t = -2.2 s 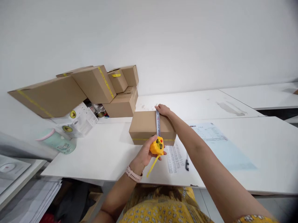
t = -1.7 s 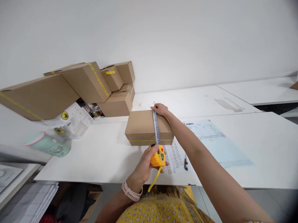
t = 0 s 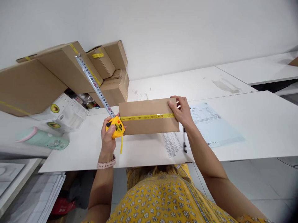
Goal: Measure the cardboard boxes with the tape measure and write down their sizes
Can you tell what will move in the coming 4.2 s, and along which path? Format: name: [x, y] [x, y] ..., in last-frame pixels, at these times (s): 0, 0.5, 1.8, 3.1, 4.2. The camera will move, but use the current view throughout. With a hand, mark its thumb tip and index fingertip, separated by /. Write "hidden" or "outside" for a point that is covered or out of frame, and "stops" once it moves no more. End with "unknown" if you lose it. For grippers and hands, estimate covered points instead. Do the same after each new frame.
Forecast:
yellow tape measure: [116, 127] [152, 158] [159, 161] [150, 166] [137, 118]
left hand: [115, 126]/[114, 119] [156, 157]/[157, 148] [166, 161]/[163, 153] [155, 176]/[155, 157] [145, 125]/[141, 111]
right hand: [169, 103]/[170, 99] [168, 100]/[160, 96] [166, 101]/[155, 97] [197, 132]/[194, 121] [174, 146]/[174, 147]

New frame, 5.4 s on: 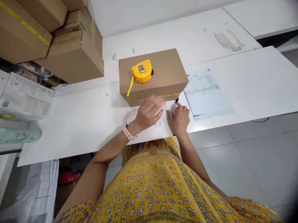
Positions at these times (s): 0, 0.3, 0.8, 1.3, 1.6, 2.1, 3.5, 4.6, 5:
black and clear pen: [176, 105] [181, 112] [186, 122] [186, 119] [186, 124] [168, 138] stops
left hand: [162, 111]/[165, 100] [162, 130]/[162, 112] [155, 142]/[152, 122] [154, 141]/[150, 121] [154, 141]/[150, 121] [154, 140]/[150, 122] [148, 133]/[149, 125] stops
right hand: [170, 111]/[176, 103] [181, 113]/[182, 105] [186, 117]/[184, 112] [185, 120]/[184, 113] [182, 128]/[185, 122] [163, 129]/[160, 127] [152, 134]/[157, 138] stops

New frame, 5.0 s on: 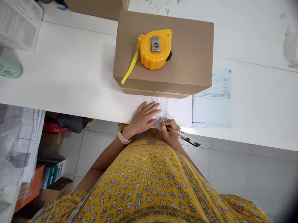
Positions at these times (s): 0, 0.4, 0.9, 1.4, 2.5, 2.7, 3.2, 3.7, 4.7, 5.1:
black and clear pen: [182, 136] [185, 135] [183, 136] [184, 135] [185, 133] [184, 133] [185, 134] [185, 134] [196, 125] [191, 111]
left hand: [158, 120]/[161, 112] [158, 120]/[161, 111] [158, 120]/[161, 111] [158, 120]/[162, 112] [158, 120]/[162, 112] [158, 120]/[162, 112] [158, 120]/[161, 112] [157, 120]/[162, 112] [156, 120]/[161, 112] [152, 98]/[153, 89]
right hand: [162, 123]/[165, 128] [164, 122]/[167, 128] [163, 122]/[166, 128] [163, 122]/[166, 128] [164, 121]/[167, 127] [164, 121]/[167, 127] [164, 121]/[168, 127] [165, 121]/[168, 127] [190, 109]/[190, 108] [199, 106]/[194, 95]

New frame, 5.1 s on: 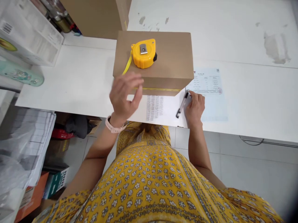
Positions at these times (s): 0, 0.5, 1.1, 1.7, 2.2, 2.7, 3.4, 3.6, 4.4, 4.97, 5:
yellow tape measure: [144, 53] [149, 54] [154, 83] [95, 47] [98, 48] [105, 54] [140, 88] [148, 103] [159, 93] stops
left hand: [143, 89]/[144, 82] [160, 70]/[154, 49] [162, 83]/[153, 57] [96, 37]/[96, 39] [98, 33]/[102, 40] [113, 54]/[110, 40] [142, 87]/[139, 73] [153, 105]/[154, 94] [170, 78]/[163, 78] [171, 82]/[152, 61] [170, 82]/[151, 61]
right hand: [193, 102]/[187, 93] [199, 98]/[194, 93] [211, 80]/[201, 94] [190, 48]/[188, 65] [188, 49]/[186, 63] [187, 29]/[193, 46] [146, 62]/[156, 70] outside/[186, 21] outside/[167, 21] [161, 49]/[160, 53] [161, 42]/[160, 46]

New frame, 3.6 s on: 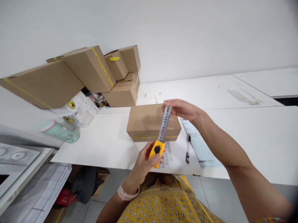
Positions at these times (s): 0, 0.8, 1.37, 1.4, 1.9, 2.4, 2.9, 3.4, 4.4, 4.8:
yellow tape measure: [157, 152] [163, 145] [164, 143] [164, 143] [161, 149] [165, 159] [165, 164] [157, 159] [122, 129] [149, 149]
cardboard box with yellow tape: [153, 122] [153, 122] [153, 122] [153, 122] [153, 122] [153, 122] [153, 122] [153, 122] [155, 121] [151, 114]
left hand: [160, 154]/[160, 144] [167, 137]/[164, 134] [168, 138]/[156, 123] [168, 138]/[155, 123] [161, 142]/[156, 131] [169, 154]/[167, 144] [171, 160]/[169, 151] [162, 162]/[158, 146] [122, 133]/[120, 122] [152, 150]/[151, 139]
right hand: [163, 103]/[168, 109] [157, 98]/[161, 104] [159, 120]/[159, 120] [159, 117]/[158, 117] [151, 96]/[153, 96] [154, 103]/[155, 105] [155, 106]/[158, 106] [159, 94]/[160, 98] [176, 112]/[175, 110] [165, 98]/[162, 101]

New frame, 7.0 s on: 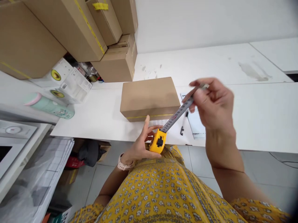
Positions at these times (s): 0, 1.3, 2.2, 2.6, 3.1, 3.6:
yellow tape measure: [158, 142] [159, 117] [145, 89] stops
black and clear pen: [184, 123] [184, 123] [204, 128] [189, 139] [188, 141] [187, 132]
left hand: [163, 157]/[149, 117] [154, 135]/[161, 85] [164, 137]/[163, 137] [162, 145]/[168, 138] [164, 144]/[166, 139] [164, 144]/[166, 138]
right hand: [193, 92]/[191, 87] [183, 119]/[184, 112] [200, 121]/[196, 117] [186, 133]/[180, 137] [171, 132]/[172, 134] [170, 132]/[172, 132]

